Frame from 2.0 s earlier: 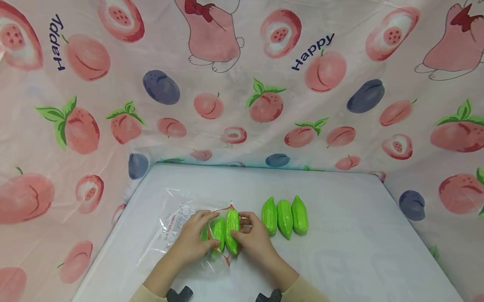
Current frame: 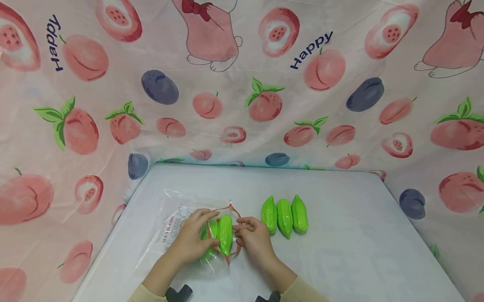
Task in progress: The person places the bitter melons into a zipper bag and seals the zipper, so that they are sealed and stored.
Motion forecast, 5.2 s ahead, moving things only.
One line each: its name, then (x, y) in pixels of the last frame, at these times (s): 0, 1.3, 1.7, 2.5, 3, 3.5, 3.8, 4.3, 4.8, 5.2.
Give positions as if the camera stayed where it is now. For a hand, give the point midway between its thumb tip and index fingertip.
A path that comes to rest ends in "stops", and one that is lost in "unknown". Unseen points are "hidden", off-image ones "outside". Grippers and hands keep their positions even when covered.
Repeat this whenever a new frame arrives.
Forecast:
green bitter melon: (225, 234) (210, 247) stops
right hand: (239, 224) (229, 234) (231, 231) (241, 225) (246, 221) (252, 218) (258, 217) (268, 215) (278, 214) (287, 211)

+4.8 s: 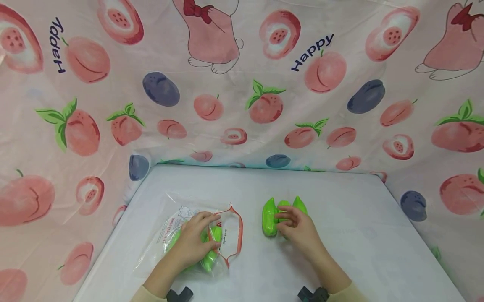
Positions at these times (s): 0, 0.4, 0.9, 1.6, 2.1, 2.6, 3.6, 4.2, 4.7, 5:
right hand: (279, 216) (287, 213) (297, 209) (306, 208) (310, 208) (309, 208) (306, 212) stops

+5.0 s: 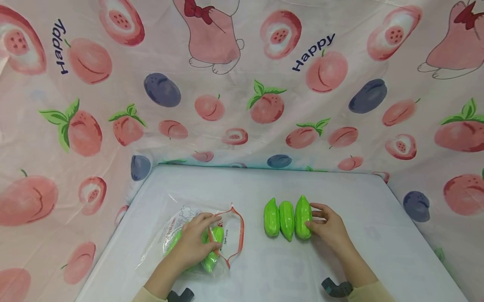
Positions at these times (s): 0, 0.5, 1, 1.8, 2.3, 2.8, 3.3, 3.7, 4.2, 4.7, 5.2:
green bitter melon: (303, 218) (302, 219) (296, 219) (285, 221) (276, 223) (268, 223) (258, 223) (250, 224) (242, 227) (237, 229) (232, 232)
right hand: (308, 213) (306, 214) (301, 214) (290, 216) (282, 219) (274, 218) (263, 217) (254, 219) (247, 222) (242, 224) (238, 228)

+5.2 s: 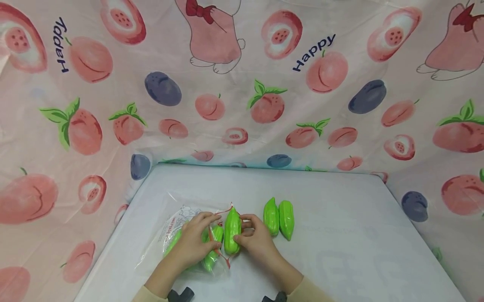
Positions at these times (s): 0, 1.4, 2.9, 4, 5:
green bitter melon: (232, 232) (229, 237) (220, 241) (212, 249) (211, 250)
right hand: (238, 228) (239, 231) (236, 231) (230, 236) (240, 229)

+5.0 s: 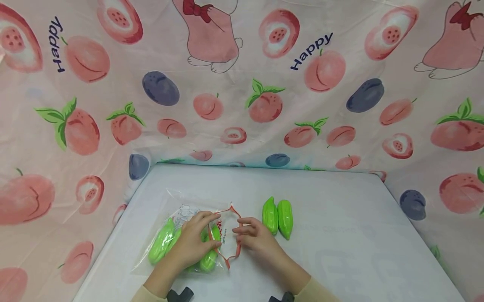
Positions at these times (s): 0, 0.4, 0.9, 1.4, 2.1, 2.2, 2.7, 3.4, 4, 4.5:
right hand: (238, 228) (243, 226) (252, 221) (257, 219) (272, 213) (274, 213) (283, 210) (292, 208) stops

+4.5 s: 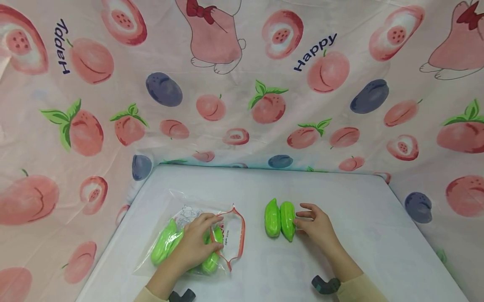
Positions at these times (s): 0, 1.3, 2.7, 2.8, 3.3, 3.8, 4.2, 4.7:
green bitter melon: (287, 221) (287, 223) (289, 224) (289, 224) (288, 224) (283, 225) (274, 226) (261, 227)
right hand: (298, 212) (293, 215) (295, 217) (295, 218) (294, 217) (288, 217) (279, 219) (268, 220)

